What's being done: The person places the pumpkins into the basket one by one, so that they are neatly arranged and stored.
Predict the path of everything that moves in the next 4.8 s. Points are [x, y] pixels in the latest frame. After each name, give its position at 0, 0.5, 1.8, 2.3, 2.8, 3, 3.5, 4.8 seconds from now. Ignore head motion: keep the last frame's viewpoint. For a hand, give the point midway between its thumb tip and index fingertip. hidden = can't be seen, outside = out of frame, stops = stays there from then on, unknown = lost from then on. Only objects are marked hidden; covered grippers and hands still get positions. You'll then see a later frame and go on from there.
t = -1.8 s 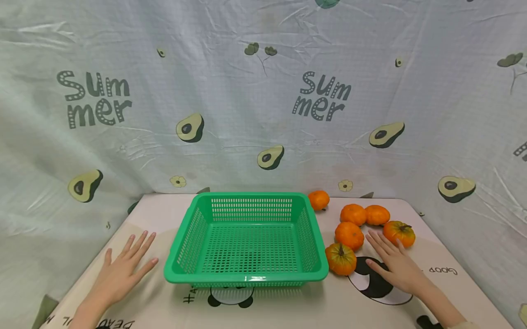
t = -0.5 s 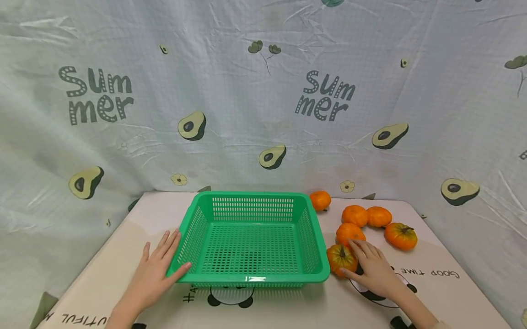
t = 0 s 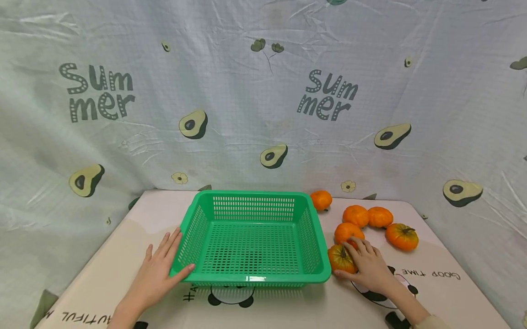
small orange pumpkin: [343, 260] [343, 259] [346, 251] [346, 240] [342, 229] [337, 225] [323, 218] [292, 216]
right hand: [334, 257] [334, 258] [339, 248] [338, 238] [333, 225] [328, 221] [314, 213] [279, 214]

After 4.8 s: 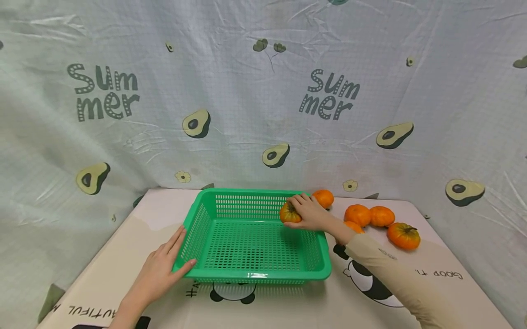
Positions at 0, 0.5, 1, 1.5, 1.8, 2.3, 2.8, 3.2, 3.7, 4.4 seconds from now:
small orange pumpkin: [293, 214] [290, 221] [290, 222] stops
right hand: [281, 213] [278, 222] [279, 224] [279, 220] [282, 217] [296, 229] [318, 237] [328, 236] [334, 235] [336, 237]

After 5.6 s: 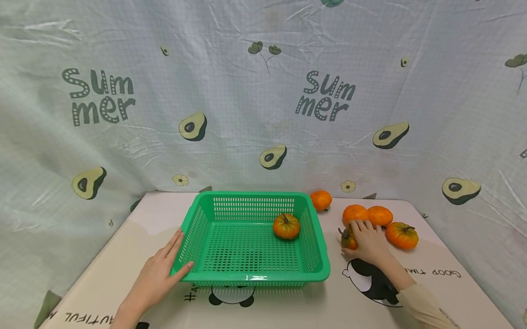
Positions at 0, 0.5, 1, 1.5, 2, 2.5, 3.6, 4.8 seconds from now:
small orange pumpkin: [352, 238] [353, 238] [353, 240] [348, 235] [338, 230] [321, 230] [296, 240] [292, 244]
right hand: [342, 238] [343, 237] [345, 239] [341, 231] [330, 225] [312, 226] [284, 238] [281, 243]

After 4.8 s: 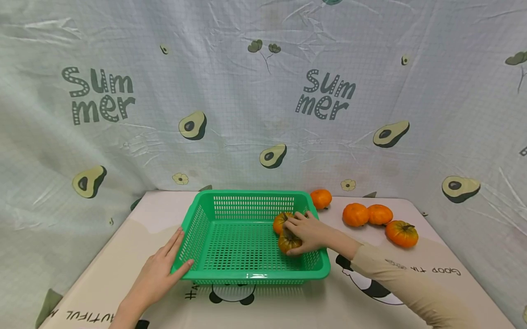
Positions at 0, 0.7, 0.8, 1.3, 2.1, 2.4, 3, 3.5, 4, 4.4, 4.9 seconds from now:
small orange pumpkin: [292, 242] [290, 254] stops
right hand: [281, 242] [282, 241] [283, 240] [288, 229] [313, 210] [320, 201] [321, 191] [316, 193] [314, 197] [314, 202] [313, 206]

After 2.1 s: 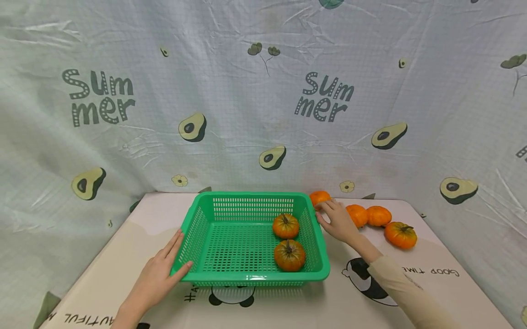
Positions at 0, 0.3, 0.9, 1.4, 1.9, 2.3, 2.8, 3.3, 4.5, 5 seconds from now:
small orange pumpkin: [320, 200] [320, 200] [320, 200] [319, 200] [319, 201] [320, 202] [324, 206] [332, 210] [335, 214] [335, 213]
right hand: [312, 212] [320, 202] [321, 193] [315, 194] [313, 198] [313, 203] [312, 207] [320, 210] [326, 214] [325, 213]

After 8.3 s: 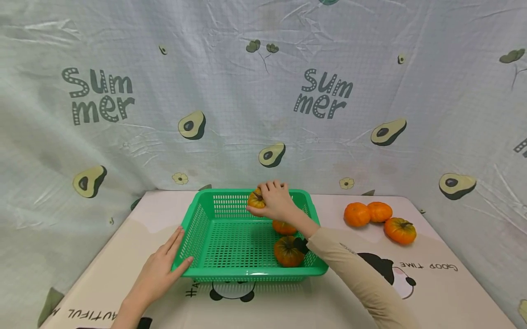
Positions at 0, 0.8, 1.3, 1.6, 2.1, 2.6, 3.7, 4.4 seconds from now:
small orange pumpkin: [260, 202] [261, 209] [261, 214] [261, 216] [260, 219] [259, 222] stops
right hand: [250, 199] [251, 207] [250, 211] [249, 212] [249, 216] [248, 220] [252, 209] [302, 215]

